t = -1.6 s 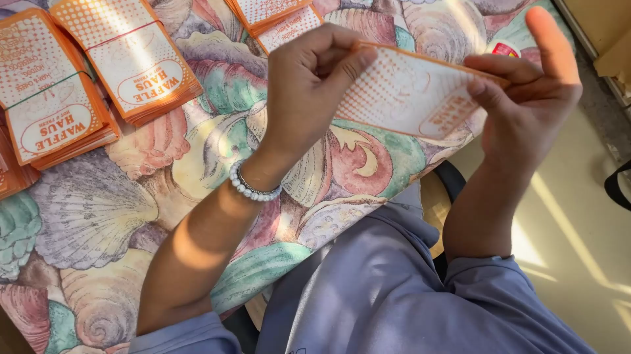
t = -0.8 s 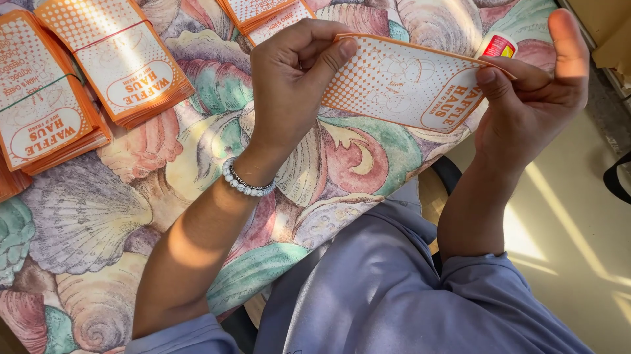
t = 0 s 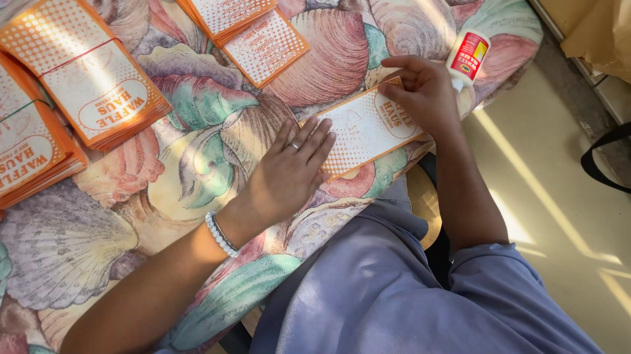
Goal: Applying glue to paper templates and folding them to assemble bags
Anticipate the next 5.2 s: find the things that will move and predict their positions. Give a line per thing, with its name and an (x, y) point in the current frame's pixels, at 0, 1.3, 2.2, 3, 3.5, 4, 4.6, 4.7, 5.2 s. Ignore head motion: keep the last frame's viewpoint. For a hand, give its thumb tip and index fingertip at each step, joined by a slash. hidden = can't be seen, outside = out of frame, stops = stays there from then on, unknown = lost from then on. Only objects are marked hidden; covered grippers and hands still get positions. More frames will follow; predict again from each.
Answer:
orange and white Waffle Haus paper bag: (367, 128) (346, 134) (376, 113) (469, 2) (481, 4) (474, 13) stops
orange and white Waffle Haus paper bag: (264, 46) (264, 46) (264, 46) (264, 46) (264, 46) (264, 46) (244, 49) (243, 50) (296, 102)
left hand: (327, 174)/(334, 136) (319, 169)/(329, 135) (365, 230)/(385, 196) (341, 200)/(357, 166) (343, 204)/(357, 167) (306, 132)/(300, 99) (258, 96)/(240, 60) (257, 97)/(239, 61) (302, 129)/(302, 126)
right hand: (379, 86)/(380, 66) (381, 109)/(354, 95) (415, 122)/(418, 103) (478, 18)/(482, 2) (476, 11)/(502, 20) (365, 32)/outside (271, 63)/(267, 59) (272, 63)/(269, 59) (351, 127)/(348, 101)

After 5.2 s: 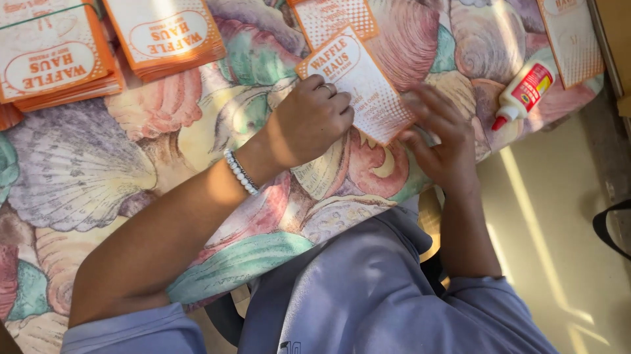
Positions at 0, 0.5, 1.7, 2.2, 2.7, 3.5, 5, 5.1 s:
orange and white Waffle Haus paper bag: (361, 87) (360, 92) (387, 110) (380, 111) (395, 94) (398, 96) (403, 102) (402, 102)
white glue bottle with red nozzle: (527, 90) (527, 90) (537, 88) (517, 107) (478, 186) (437, 167) (432, 169) (452, 160)
left hand: (345, 116)/(346, 113) (361, 155)/(355, 118) (361, 164)/(367, 140) (371, 169)/(398, 134) (371, 162)/(400, 135) stops
right hand: (401, 128)/(406, 100) (384, 136)/(403, 97) (498, 112)/(515, 95) (506, 117)/(516, 105) (440, 180)/(474, 168) (400, 162)/(427, 156) (409, 160)/(475, 166) (428, 147)/(489, 159)

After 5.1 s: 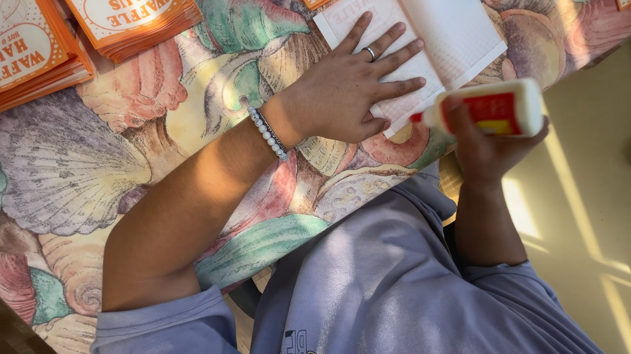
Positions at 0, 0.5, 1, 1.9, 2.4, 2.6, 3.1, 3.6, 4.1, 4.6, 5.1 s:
orange and white Waffle Haus paper bag: (420, 47) (421, 45) (420, 42) (392, 60) (405, 49) (397, 48) (412, 69) (411, 65) (414, 59) (404, 59) (408, 60)
white glue bottle with red nozzle: (485, 111) (511, 94) (530, 84) (627, 84) (519, 123) (469, 131) (461, 133) (458, 129) (469, 119) (507, 119) (516, 116)
left hand: (382, 125)/(423, 84) (384, 124)/(424, 83) (383, 124)/(425, 82) (416, 117)/(453, 60) (382, 125)/(418, 100) (391, 122)/(415, 90) (377, 128)/(404, 99) stops
right hand: (453, 99)/(529, 105) (480, 82)/(525, 86) (504, 69)/(551, 80) (595, 101)/(580, 88) (470, 126)/(496, 121) (418, 133)/(445, 122) (426, 130)/(486, 130) (427, 126)/(493, 129) (437, 118)/(491, 124) (470, 111)/(535, 122) (473, 109)/(516, 121)

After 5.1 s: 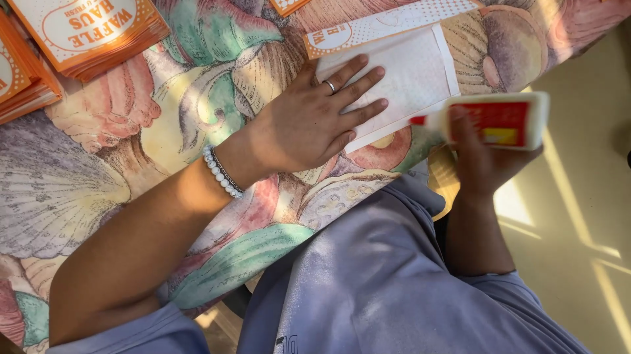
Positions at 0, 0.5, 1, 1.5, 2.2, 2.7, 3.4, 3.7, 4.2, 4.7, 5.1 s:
orange and white Waffle Haus paper bag: (385, 64) (383, 59) (385, 60) (384, 65) (416, 102) (421, 154) (391, 143) (391, 148) (399, 158) (381, 157) (373, 87)
white glue bottle with red nozzle: (491, 122) (525, 117) (539, 106) (538, 98) (533, 48) stops
left hand: (358, 133)/(386, 102) (357, 133)/(386, 104) (357, 132)/(386, 103) (357, 132)/(386, 104) (356, 113)/(365, 111) (406, 191)/(398, 186) (374, 127)/(376, 116) (376, 121)/(382, 105) (382, 131)/(391, 121) (370, 117)/(383, 100) (312, 58)/(324, 25)
right hand: (454, 109)/(497, 120) (487, 101)/(542, 120) (501, 91)/(539, 108) (509, 83)/(538, 96) (528, 75)/(593, 50) (442, 163)/(498, 109) (412, 117)/(513, 21) (419, 116)/(524, 26) (436, 120)/(552, 33) (396, 98)/(454, 18) (389, 124)/(441, 24)

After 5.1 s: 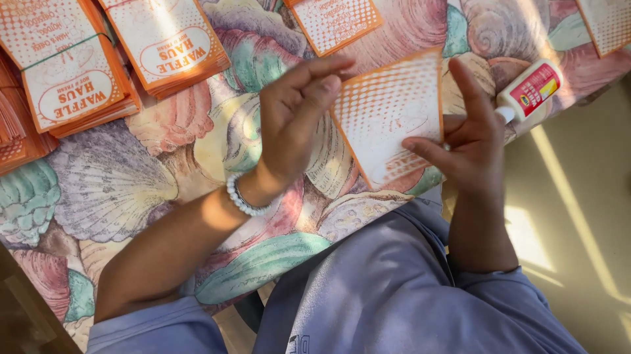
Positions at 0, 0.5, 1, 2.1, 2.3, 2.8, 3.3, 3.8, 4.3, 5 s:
orange and white Waffle Haus paper bag: (391, 116) (405, 127) (406, 126) (379, 114) (384, 117) (383, 122) (419, 130) (561, 23) (579, 2) outside
left hand: (346, 88)/(356, 64) (361, 98)/(345, 118) (353, 95)/(355, 95) (352, 156)/(357, 109) (345, 158)/(349, 110) (320, 154)/(351, 137) (385, 228)/(393, 180) (373, 192)/(388, 166) (367, 181)/(382, 158) (310, 79)/(318, 54)
right hand: (404, 148)/(450, 69) (448, 121)/(530, 54) (463, 108)/(546, 60) (385, 100)/(369, 86) (426, 79)/(402, 69) (421, 130)/(412, 111) (416, 192)/(459, 147) (591, 34)/(598, 28) (561, 5)/outside (351, 50)/(343, 14)

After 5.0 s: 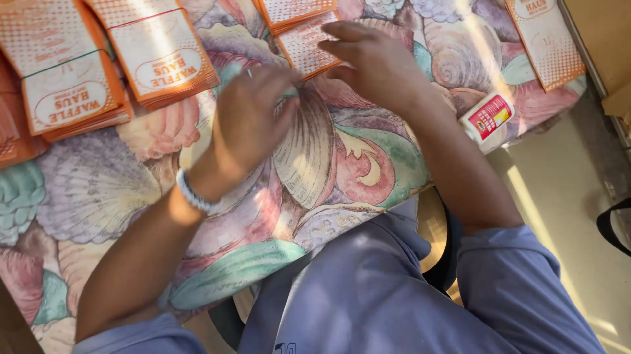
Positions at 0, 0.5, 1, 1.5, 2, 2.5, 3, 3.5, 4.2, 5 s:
orange and white Waffle Haus paper bag: (308, 47) (310, 35) (321, 48) (368, 112) (355, 123) (353, 82) (367, 100) (367, 102) (365, 107) (363, 110)
white glue bottle with red nozzle: (486, 118) (486, 118) (486, 118) (486, 118) (486, 118) (486, 118) (470, 115) (479, 112) (574, 118) (408, 178)
left hand: (293, 97)/(300, 75) (276, 65)/(291, 48) (303, 82)/(301, 47) (345, 131)/(356, 120) (359, 135)/(358, 136) (314, 101)/(323, 110) (336, 132)/(339, 114) (372, 151)/(390, 119) (344, 177)/(379, 145) (342, 180)/(382, 143)
right hand: (332, 73)/(325, 42) (315, 61)/(314, 54) (334, 77)/(334, 84) (406, 121)/(424, 91) (382, 151)/(401, 129) (417, 103)/(427, 84) (452, 92)/(466, 75) (458, 118)/(503, 93) (564, 123)/(601, 118) (372, 180)/(391, 166)

